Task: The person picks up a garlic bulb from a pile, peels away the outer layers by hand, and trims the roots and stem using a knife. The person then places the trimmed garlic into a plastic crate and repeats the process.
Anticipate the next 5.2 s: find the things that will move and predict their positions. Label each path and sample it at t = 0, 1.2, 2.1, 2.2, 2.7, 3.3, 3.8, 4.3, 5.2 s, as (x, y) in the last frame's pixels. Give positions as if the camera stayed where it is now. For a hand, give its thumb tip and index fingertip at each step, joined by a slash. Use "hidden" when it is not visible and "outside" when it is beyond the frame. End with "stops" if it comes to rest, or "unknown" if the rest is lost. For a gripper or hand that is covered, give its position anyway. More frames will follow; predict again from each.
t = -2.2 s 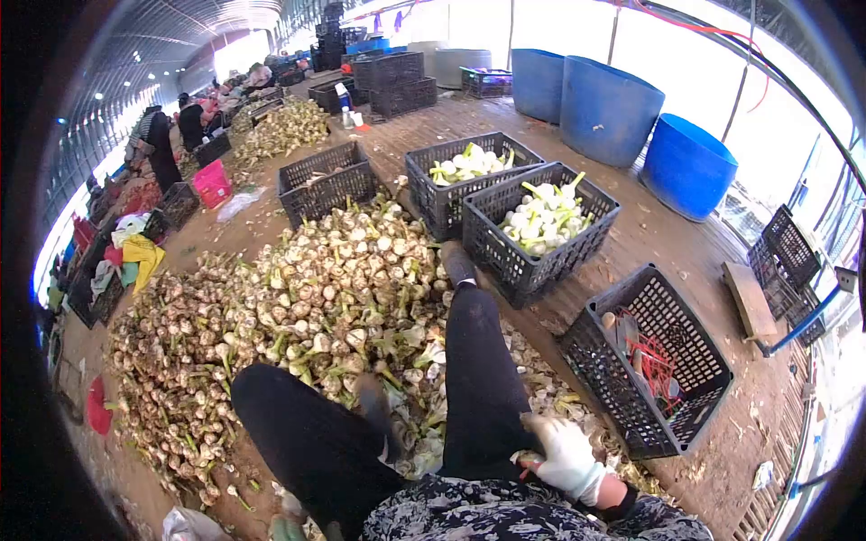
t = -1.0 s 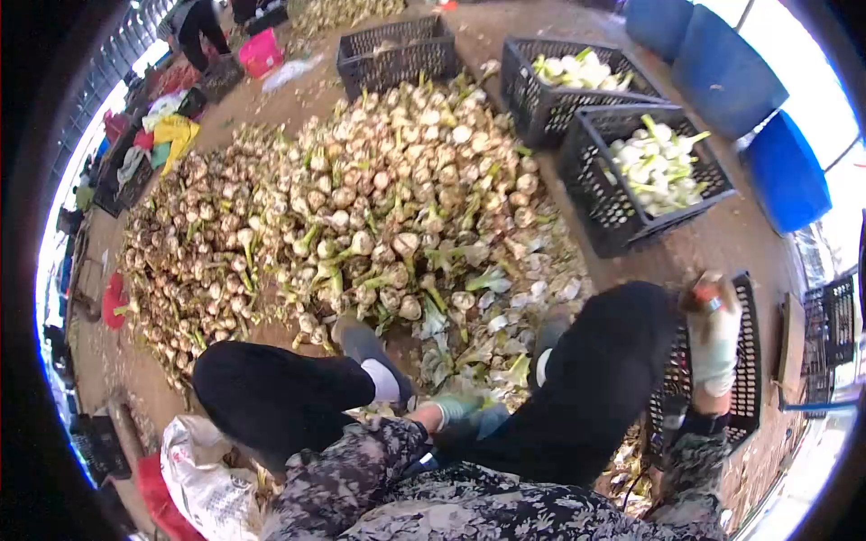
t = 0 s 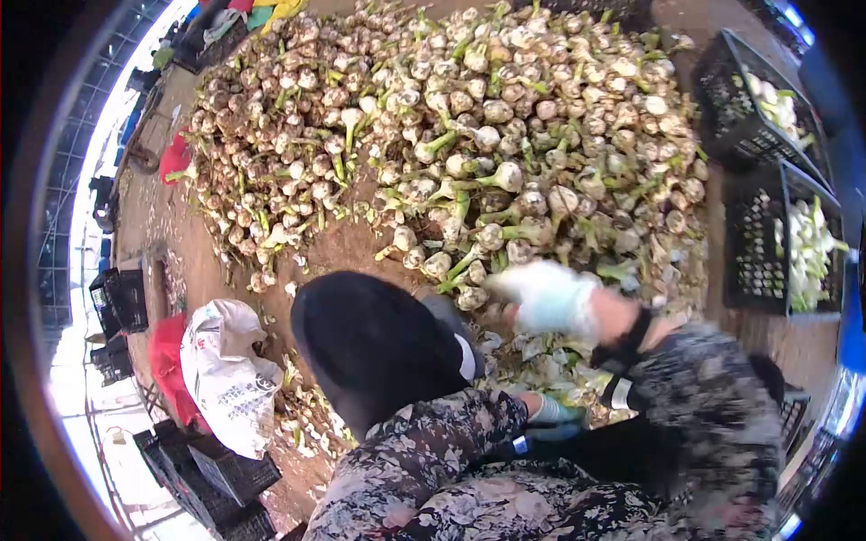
small knife with orange handle: (509, 314) (597, 328) (629, 408) (633, 399) (649, 371) (665, 346) (647, 323) (690, 311) (645, 384)
garlic bulb with green stem: hidden (550, 307) (580, 418) (586, 405) (603, 349) (599, 341) (603, 347) (588, 394) (602, 372)
low blue stool: (555, 431) hidden (591, 418) stops
left hand: (585, 418)/(575, 428) (465, 321)/(535, 298) (600, 438)/(559, 395) (606, 426)/(568, 378) (588, 349)/(586, 309) (597, 364)/(594, 306) (576, 374)/(613, 321) (608, 435)/(604, 342) (618, 411)/(598, 316)
right hand: (514, 311)/(494, 290) (563, 335)/(577, 247) (617, 420)/(619, 348) (623, 405)/(619, 339) (636, 362)/(640, 319) (662, 337)/(657, 308) (646, 319)/(642, 295) (680, 328)/(682, 304) (633, 379)/(643, 353)

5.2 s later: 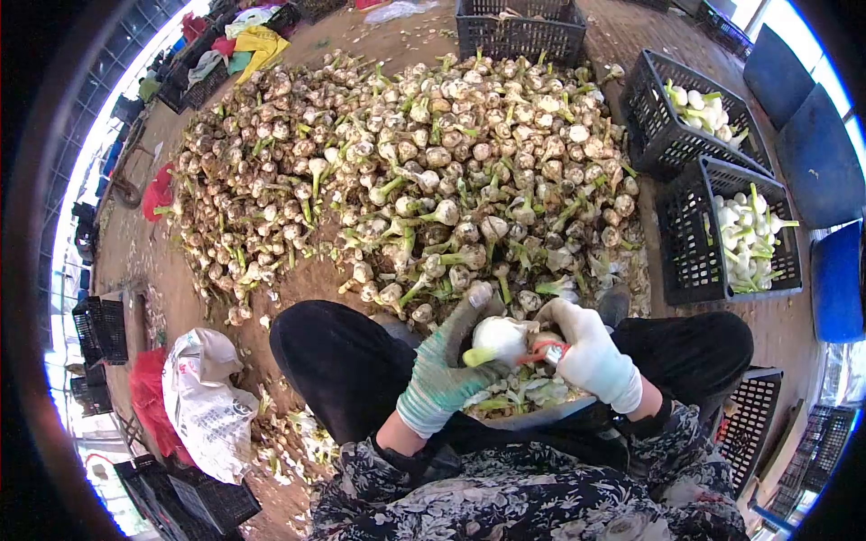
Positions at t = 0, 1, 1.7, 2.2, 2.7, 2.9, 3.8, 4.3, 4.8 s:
small knife with orange handle: (545, 353) (594, 318) (561, 267) (604, 210) (636, 166) (499, 247) (471, 254) (541, 247) (533, 223)
garlic bulb with green stem: (498, 341) (512, 299) (503, 236) (480, 218) (619, 129) hidden hidden hidden hidden
garlic bulb with green stem: hidden hidden hidden hidden hidden hidden (459, 273) (492, 252) (495, 219)
left hand: (513, 369)/(487, 295) (517, 281)/(531, 257) (487, 204)/(510, 198) (472, 189)/(476, 173) (438, 163)/(440, 165) (427, 179)/(431, 179) (419, 189)/(428, 185) (489, 235)/(506, 233) (513, 254)/(476, 181)
right hand: (531, 348)/(539, 327) (562, 305)/(560, 267) (545, 252)/(548, 218) (543, 343)/(537, 329) (626, 150)/(609, 138) (503, 236)/(502, 208) (462, 256)/(461, 254) (549, 241)/(520, 216) (515, 219)/(524, 196)

